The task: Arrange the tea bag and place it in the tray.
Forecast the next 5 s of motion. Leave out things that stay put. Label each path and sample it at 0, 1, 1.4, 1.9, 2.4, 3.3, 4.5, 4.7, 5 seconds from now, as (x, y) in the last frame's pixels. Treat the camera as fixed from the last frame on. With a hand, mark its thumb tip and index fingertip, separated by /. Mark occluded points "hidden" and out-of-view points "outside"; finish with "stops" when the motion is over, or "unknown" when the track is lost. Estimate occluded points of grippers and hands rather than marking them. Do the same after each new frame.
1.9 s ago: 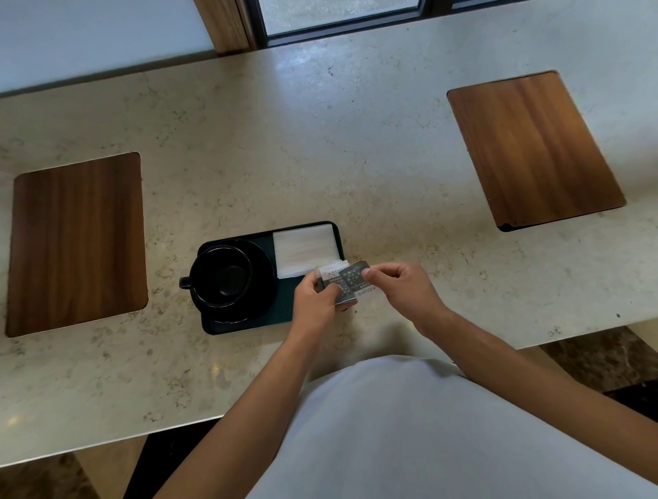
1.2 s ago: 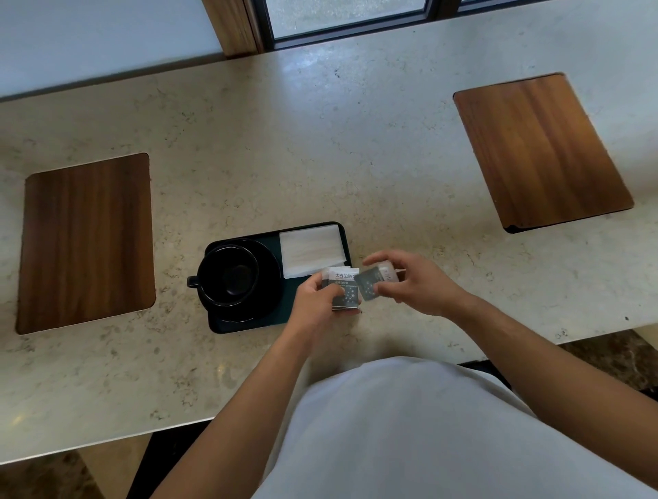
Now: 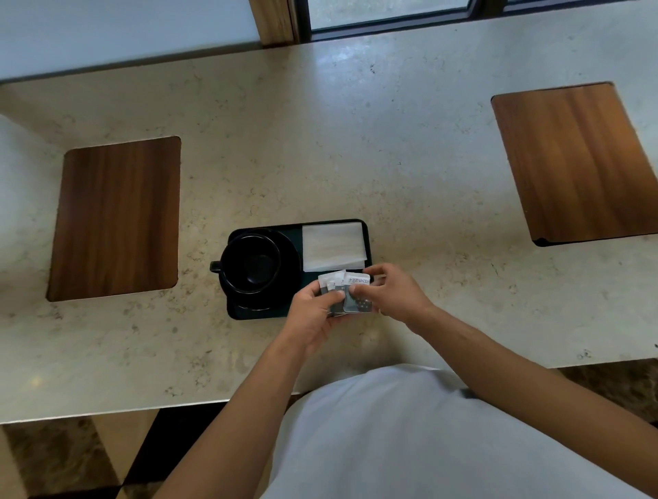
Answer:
left hand: (342, 296)/(344, 285) (338, 288)/(334, 283) (342, 295)/(333, 277) (348, 301)/(349, 284) (301, 310)/(300, 296) (220, 276)/(225, 276) (211, 279)/(216, 274) (209, 285)/(212, 277) (234, 304)/(228, 285)
right hand: (351, 285)/(362, 275) (360, 277)/(371, 285) (365, 279)/(371, 275) (363, 293)/(363, 272) (353, 277)/(345, 263) (295, 274)/(301, 252) (298, 264)/(301, 246) (293, 240)/(286, 235) (261, 218)/(253, 237)

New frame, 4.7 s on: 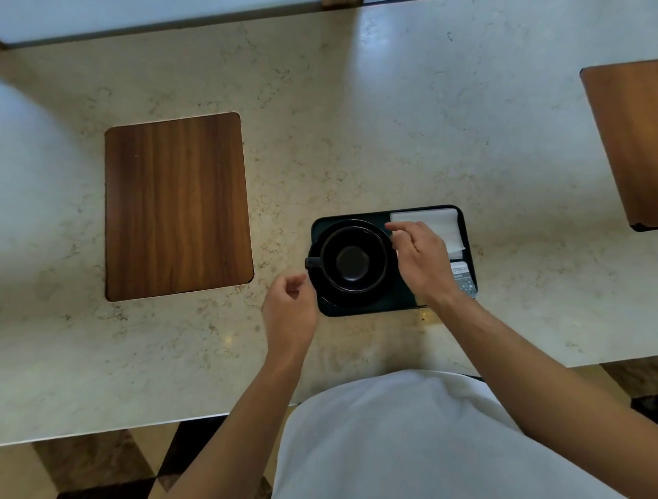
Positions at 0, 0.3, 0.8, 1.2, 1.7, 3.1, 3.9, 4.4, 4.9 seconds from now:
left hand: (310, 281)/(310, 272) (348, 302)/(329, 280) (335, 290)/(325, 271) (324, 270)/(319, 254) (316, 258)/(324, 250) (410, 226)/(411, 223) (404, 243)/(405, 229) (403, 247)/(405, 229) (396, 247)/(401, 231)
right hand: (399, 229)/(384, 223) (368, 206)/(351, 227) (376, 204)/(357, 231) (392, 227)/(375, 246) (397, 241)/(382, 257) (456, 234)/(450, 210) (456, 240)/(450, 203) (449, 251)/(446, 211) (442, 252)/(441, 211)

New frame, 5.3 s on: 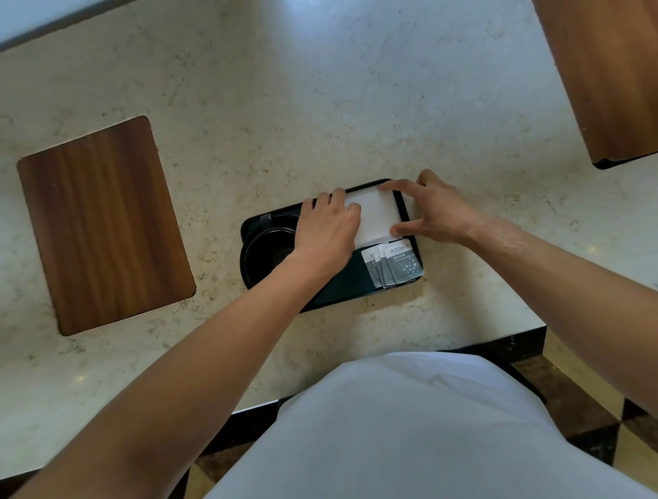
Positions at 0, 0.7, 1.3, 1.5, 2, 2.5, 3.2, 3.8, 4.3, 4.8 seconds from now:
left hand: (336, 233)/(340, 217) (336, 236)/(340, 214) (362, 258)/(371, 243) (371, 273)/(377, 262) (377, 280)/(379, 269) (372, 285)/(375, 282) (364, 295)/(369, 271) (361, 299)/(363, 274) (361, 299)/(362, 272) (372, 298)/(377, 264)
right hand: (391, 231)/(384, 184) (390, 229)/(383, 184) (409, 235)/(404, 218) (404, 259)/(402, 242) (401, 264)/(407, 245) (386, 270)/(405, 250) (390, 271)/(406, 249) (386, 275)/(405, 250) (386, 273)/(402, 247) (407, 258)/(405, 245)

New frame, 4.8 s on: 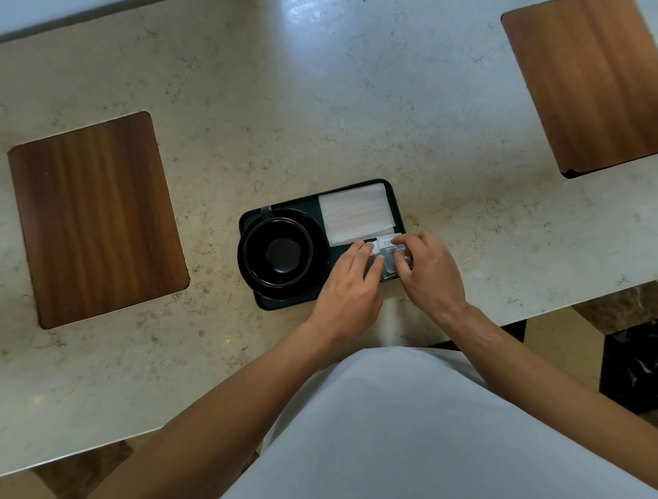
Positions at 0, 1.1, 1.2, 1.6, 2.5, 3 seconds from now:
bunch of grey and white tea bag packets: (386, 256) (355, 259) (354, 259) (354, 263) (355, 265) (354, 272)
left hand: (366, 289)/(371, 257) (359, 298)/(356, 260) (360, 300)/(355, 260) (355, 313)/(352, 276) (353, 312)/(352, 272) (334, 294)/(334, 266)
right hand: (400, 251)/(397, 240) (365, 266)/(364, 253) (363, 266)/(363, 254) (367, 274)/(365, 255) (360, 277)/(365, 252) (356, 278)/(366, 246)

